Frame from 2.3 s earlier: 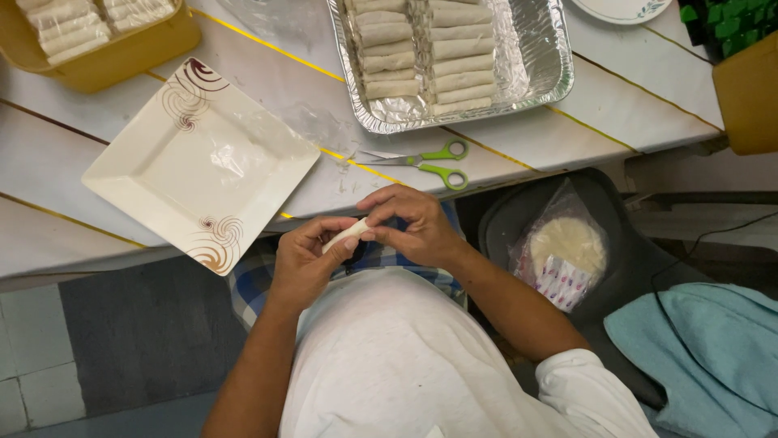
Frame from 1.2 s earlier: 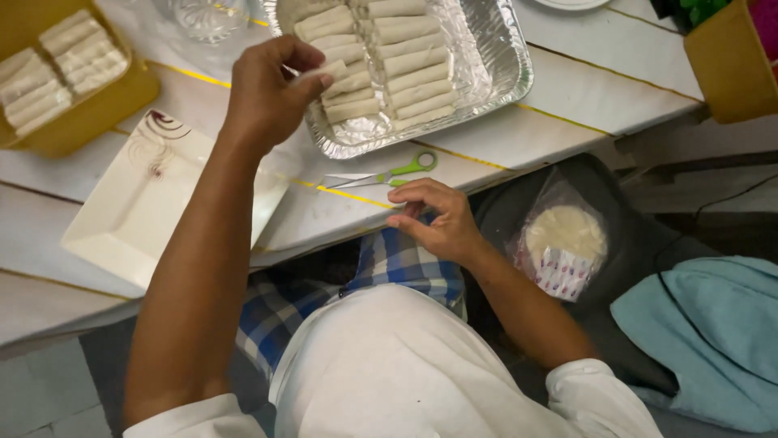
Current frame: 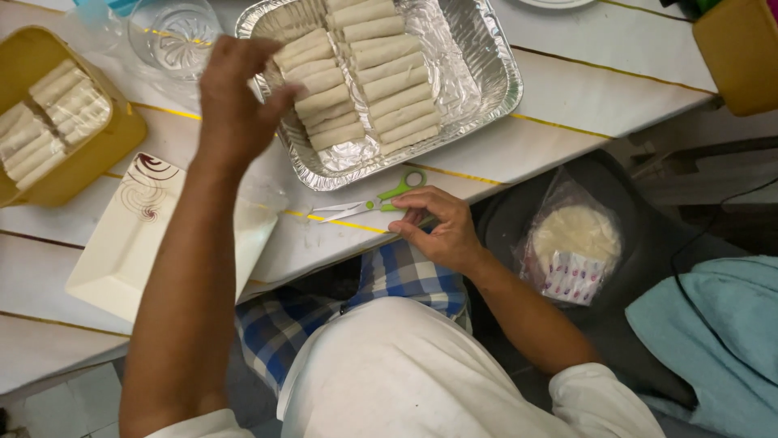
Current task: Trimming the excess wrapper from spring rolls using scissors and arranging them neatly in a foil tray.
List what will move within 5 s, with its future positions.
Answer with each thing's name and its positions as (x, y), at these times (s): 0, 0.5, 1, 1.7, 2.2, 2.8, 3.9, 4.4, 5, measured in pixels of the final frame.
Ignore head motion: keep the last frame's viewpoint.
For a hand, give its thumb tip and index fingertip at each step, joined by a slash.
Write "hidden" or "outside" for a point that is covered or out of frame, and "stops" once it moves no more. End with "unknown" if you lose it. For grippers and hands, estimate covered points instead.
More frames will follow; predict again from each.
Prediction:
white spring roll: (319, 82) (319, 82) (319, 81) (320, 81) (319, 79) (324, 83) (240, 227) (235, 265) (286, 268)
left hand: (303, 87)/(279, 47) (304, 92)/(292, 67) (313, 106)/(308, 105) (318, 87)/(302, 67) (312, 83)/(302, 67) (322, 110)/(314, 101) (227, 228)/(239, 205) (236, 273)/(226, 245) (297, 270)/(273, 258)
right hand: (391, 227)/(394, 207) (392, 224)/(395, 204) (391, 225)/(395, 205) (391, 225)/(395, 205) (394, 221)/(396, 202) (396, 226)/(398, 206) (403, 220)/(399, 206) (408, 218)/(399, 201) (348, 279)/(351, 223)

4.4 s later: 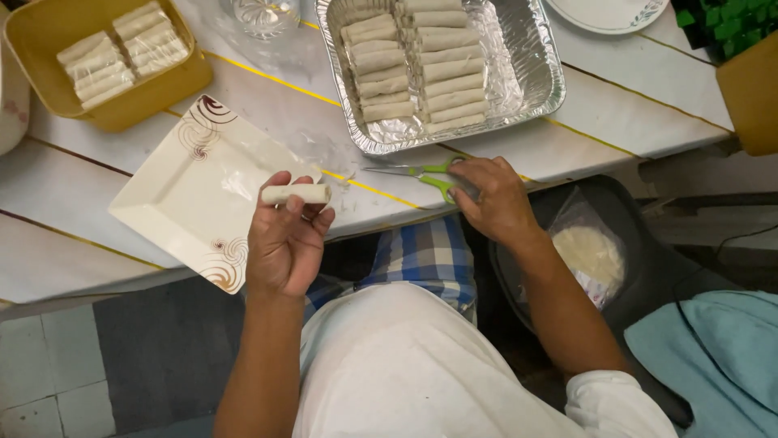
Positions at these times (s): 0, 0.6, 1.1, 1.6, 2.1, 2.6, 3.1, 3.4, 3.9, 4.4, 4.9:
white spring roll: (295, 195) (340, 207) (350, 215) (357, 230) (357, 233) (364, 231) (369, 233) (366, 235) (373, 239) stops
left hand: (295, 202)/(287, 177) (349, 211)/(328, 197) (361, 226)/(340, 203) (363, 236)/(349, 216) (364, 240)/(354, 216) (369, 241)/(359, 215) (373, 245)/(361, 223) (374, 244)/(351, 205) (379, 244)/(372, 226) (374, 248)/(346, 207) (373, 248)/(367, 232)
right hand: (450, 189)/(446, 170) (397, 226)/(408, 174) (369, 220)/(366, 197) (367, 227)/(360, 210) (369, 229)/(362, 214) (372, 233)/(366, 207) (377, 233)/(371, 212) (372, 235)/(370, 223) (375, 238)/(372, 219) (374, 240)/(372, 225) (369, 243)/(364, 225)

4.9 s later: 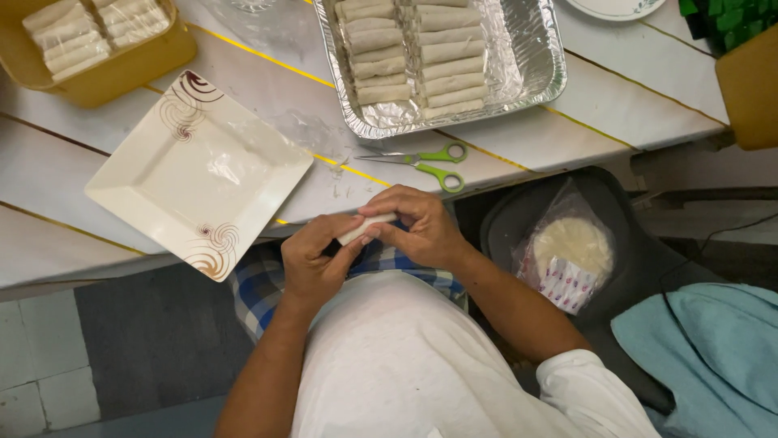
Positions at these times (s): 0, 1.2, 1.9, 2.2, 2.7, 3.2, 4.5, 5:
white spring roll: (366, 227) (257, 196) (231, 179) (225, 175) (229, 173) (253, 179) (270, 192) (272, 192)
left hand: (371, 235)/(364, 218) (266, 208)/(226, 177) (239, 194)/(207, 170) (232, 187)/(200, 164) (239, 187)/(198, 157) (266, 190)/(224, 155) (280, 205)/(254, 181) (282, 204)/(263, 190)
right hand: (367, 230)/(362, 211) (271, 193)/(259, 150) (249, 24)/outside (254, 12)/outside outside/(267, 2) (253, 180)/(236, 165) (268, 206)/(251, 158) (274, 201)/(260, 162)

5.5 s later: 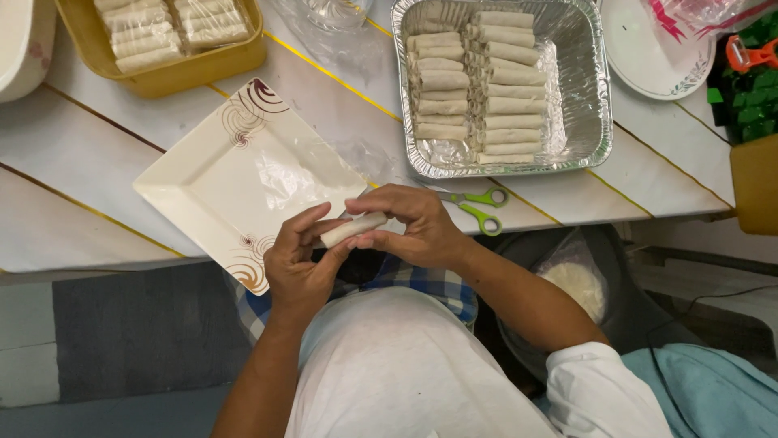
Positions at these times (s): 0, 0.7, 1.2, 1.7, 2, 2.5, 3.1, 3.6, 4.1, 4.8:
white spring roll: (354, 227) (352, 228) (353, 228) (377, 222) (372, 191) (439, 69) (468, 64) (468, 67) (466, 69) (475, 65)
left hand: (356, 239)/(327, 202) (352, 239)/(337, 220) (353, 230)/(349, 213) (382, 228)/(376, 209) (385, 196)/(375, 177) (452, 76)/(445, 65) (477, 70)/(468, 63) (474, 74)/(463, 68) (470, 77)/(462, 67) (477, 71)/(468, 61)
right hand: (361, 239)/(351, 205) (357, 241)/(351, 211) (374, 243)/(371, 186) (393, 231)/(400, 179) (420, 235)/(429, 187) (487, 235)/(507, 195) (508, 235)/(523, 201) (530, 206)/(534, 189) (515, 208)/(515, 196) (508, 221)/(514, 199)

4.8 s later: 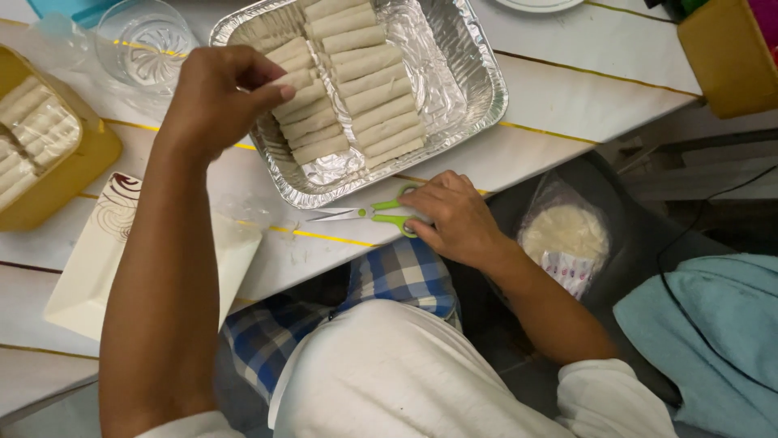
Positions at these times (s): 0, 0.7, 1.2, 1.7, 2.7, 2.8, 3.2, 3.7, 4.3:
white spring roll: (286, 84) (275, 276) (280, 289) (282, 294) (285, 299) (290, 295) (277, 295) (277, 297) (281, 291)
left hand: (290, 90)/(277, 82) (276, 281)/(278, 257) (287, 297)/(291, 274) (289, 300)/(291, 280) (291, 302)/(297, 284) (289, 300)/(296, 284) (279, 295)/(288, 279) (281, 294)/(291, 281) (287, 293)/(288, 275)
right hand: (405, 223)/(401, 199) (310, 281)/(309, 258) (284, 300)/(283, 288) (287, 299)/(288, 292) (292, 310)/(280, 265) (289, 314)/(275, 267) (286, 304)/(281, 286) (280, 299)/(280, 294) (293, 299)/(289, 257)

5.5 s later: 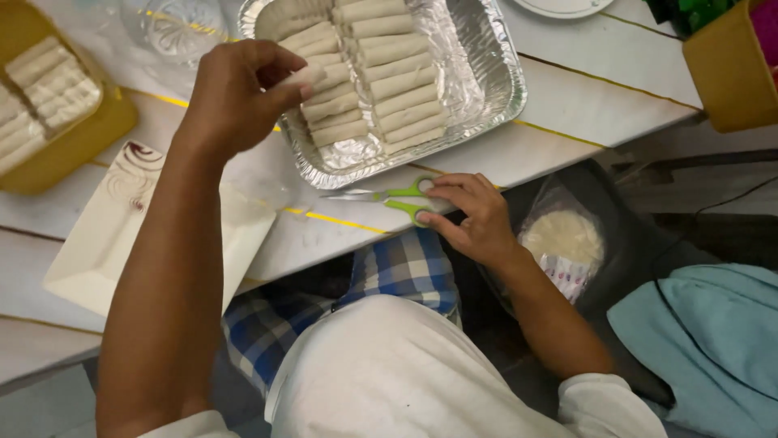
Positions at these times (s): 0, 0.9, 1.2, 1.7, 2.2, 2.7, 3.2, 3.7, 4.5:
white spring roll: (298, 83) (323, 63) (322, 64) (323, 62) (304, 79) (275, 185) (269, 231) (285, 248) (280, 253)
green-handled scissors: (384, 197) (389, 192) (389, 193) (396, 206) (419, 206) (398, 215) (349, 256) (342, 272) (334, 279)
left hand: (307, 89)/(300, 71) (328, 72)/(319, 64) (328, 72)/(319, 64) (326, 72)/(320, 64) (313, 85)/(303, 79) (292, 194)/(274, 172) (286, 233)/(262, 210) (292, 246)/(284, 233) (288, 254)/(283, 241)
right hand: (418, 214)/(426, 190) (421, 204)/(429, 187) (418, 209)/(427, 191) (433, 212)/(423, 189) (436, 218)/(430, 195) (392, 264)/(398, 222) (358, 315)/(351, 271) (354, 334)/(345, 292) (349, 339)/(338, 305)

